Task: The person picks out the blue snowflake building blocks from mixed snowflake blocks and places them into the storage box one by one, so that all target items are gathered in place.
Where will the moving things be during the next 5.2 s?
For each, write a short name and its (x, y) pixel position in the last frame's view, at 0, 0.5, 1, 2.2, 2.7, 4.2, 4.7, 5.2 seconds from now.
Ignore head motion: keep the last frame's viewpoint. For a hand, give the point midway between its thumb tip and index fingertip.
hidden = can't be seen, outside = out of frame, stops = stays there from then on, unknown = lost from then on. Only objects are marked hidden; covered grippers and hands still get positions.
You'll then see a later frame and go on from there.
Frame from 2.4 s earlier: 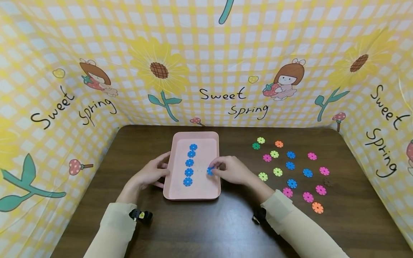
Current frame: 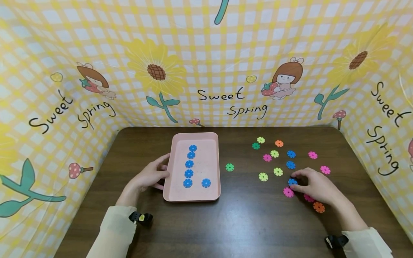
blue snowflake block: (292, 183) (293, 183) (291, 182) (228, 171) (210, 170) (206, 174) stops
right hand: (282, 179) (282, 182) (283, 179) (222, 169) (203, 169) (237, 160) (276, 160) (296, 170)

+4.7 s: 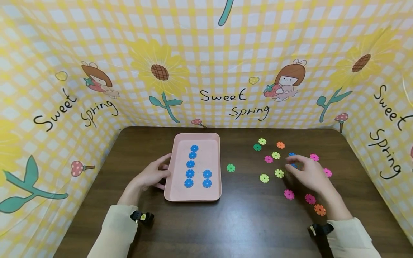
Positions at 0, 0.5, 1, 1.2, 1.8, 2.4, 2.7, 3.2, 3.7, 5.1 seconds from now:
blue snowflake block: (310, 174) (310, 174) (313, 175) (313, 175) (312, 175) (302, 171) (284, 166) (252, 161) (221, 157) (207, 165)
right hand: (277, 162) (297, 172) (304, 174) (304, 175) (304, 175) (294, 168) (276, 164) (245, 160) (216, 157) (204, 160)

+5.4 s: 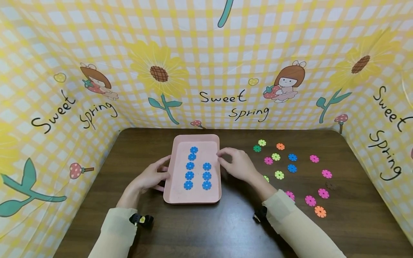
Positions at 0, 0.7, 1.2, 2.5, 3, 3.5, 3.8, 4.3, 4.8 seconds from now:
blue snowflake block: (292, 168) hidden hidden (292, 168) (290, 168) (280, 163) (261, 161) (230, 155) (211, 156)
right hand: (211, 156) (250, 154) (271, 157) (283, 168) (282, 166) (273, 160) (255, 159) (224, 153) (205, 154)

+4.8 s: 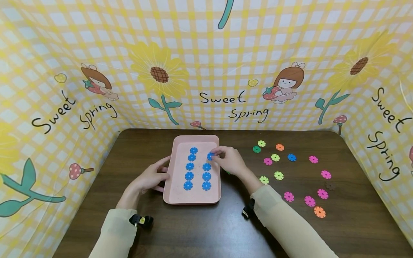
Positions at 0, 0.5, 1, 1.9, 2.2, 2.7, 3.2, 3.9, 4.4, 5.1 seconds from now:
blue snowflake block: (292, 158) (292, 158) (292, 158) (292, 158) (292, 158) (292, 158) (292, 157) (292, 157) (290, 153) (257, 150)
right hand: (204, 155) (201, 157) (203, 154) (239, 149) (253, 150) (275, 152) (283, 156) (282, 156) (278, 153) (247, 150)

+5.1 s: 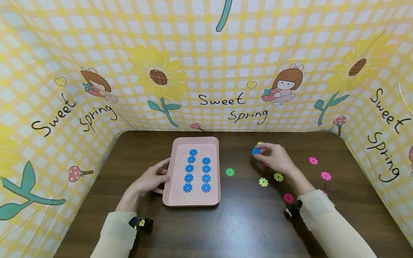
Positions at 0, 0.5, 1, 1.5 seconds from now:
blue snowflake block: (256, 151) (225, 148) (210, 150) (207, 152)
right hand: (247, 151) (217, 148) (201, 150) (198, 151)

